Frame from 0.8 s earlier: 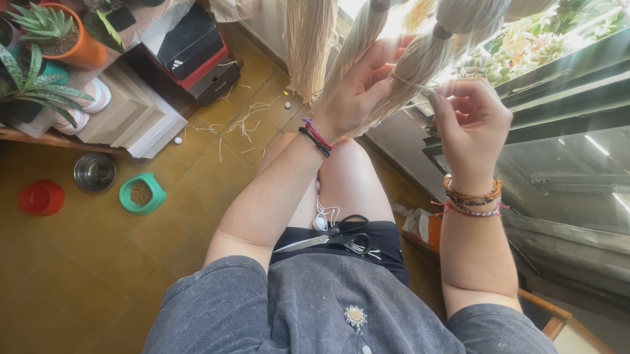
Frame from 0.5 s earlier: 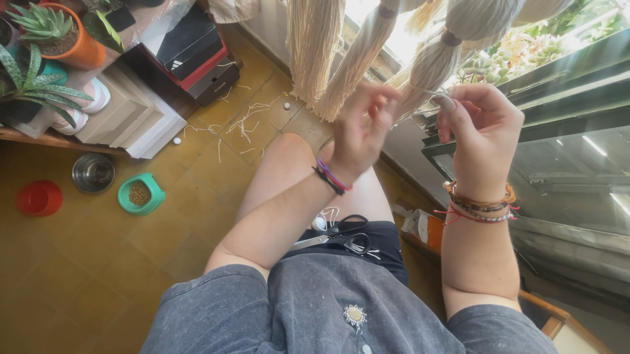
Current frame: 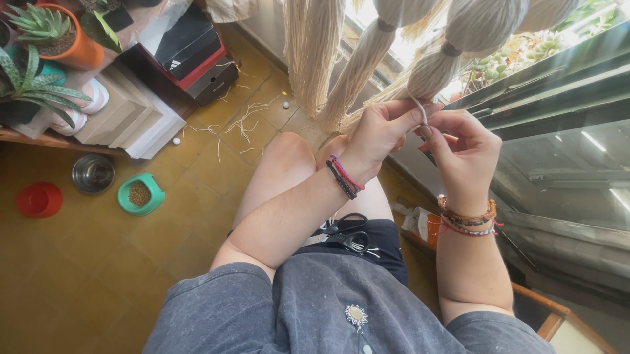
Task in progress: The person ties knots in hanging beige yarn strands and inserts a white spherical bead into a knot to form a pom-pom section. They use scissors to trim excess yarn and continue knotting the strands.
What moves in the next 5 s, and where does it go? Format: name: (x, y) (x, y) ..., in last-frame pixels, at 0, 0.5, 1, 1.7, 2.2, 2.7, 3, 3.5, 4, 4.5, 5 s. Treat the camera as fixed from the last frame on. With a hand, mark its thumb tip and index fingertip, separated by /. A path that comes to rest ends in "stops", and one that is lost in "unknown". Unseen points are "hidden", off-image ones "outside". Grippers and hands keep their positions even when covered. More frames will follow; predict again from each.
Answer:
beige yarn bundle with brown ties: (431, 77) (422, 72) (423, 61) (439, 76) (417, 88) (382, 71) (374, 60) (383, 58) (372, 62) (353, 51) (355, 35)
short cream tying string: (421, 110) (422, 105) (417, 98) (434, 104) (418, 111) (381, 96) (372, 105) (373, 97) (368, 105) (361, 94) (352, 66)
left hand: (430, 107)/(436, 104) (427, 103)/(426, 96) (415, 95)/(414, 91) (429, 117)/(431, 103) (403, 125)/(405, 123) (368, 110)/(371, 113) (378, 119)/(384, 114) (374, 79)/(375, 79) (357, 86)/(359, 78) (360, 97)/(354, 93) (330, 62)/(334, 61)
right hand: (423, 125)/(428, 123) (430, 110)/(434, 109) (424, 105)/(428, 104) (438, 112)/(444, 116) (430, 112)/(440, 123) (394, 99)/(400, 100) (381, 104)/(374, 105) (386, 94)/(383, 96) (384, 111)/(377, 112) (373, 91)/(372, 89) (376, 64)/(377, 70)

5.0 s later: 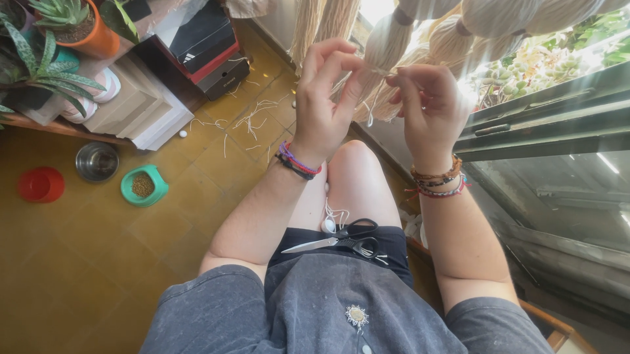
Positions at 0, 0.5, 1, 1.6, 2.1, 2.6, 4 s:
beige yarn bundle with brown ties: (387, 44) (409, 48) (421, 61) (415, 64) (423, 58) (434, 62) (414, 41)
short cream tying string: (381, 75) (400, 72) (412, 82) (406, 85) (414, 76) (421, 78) (405, 60)
left hand: (362, 70)/(364, 69) (382, 55)/(381, 68) (397, 67)/(396, 75) (388, 76)/(389, 81) (380, 64)/(381, 63) (384, 65)/(391, 68) (359, 48)/(363, 48)
right hand: (404, 74)/(405, 80) (425, 65)/(426, 66) (437, 71)/(443, 71) (436, 74)/(437, 77) (453, 74)/(452, 78) (464, 71)/(466, 75) (452, 70)/(451, 77)

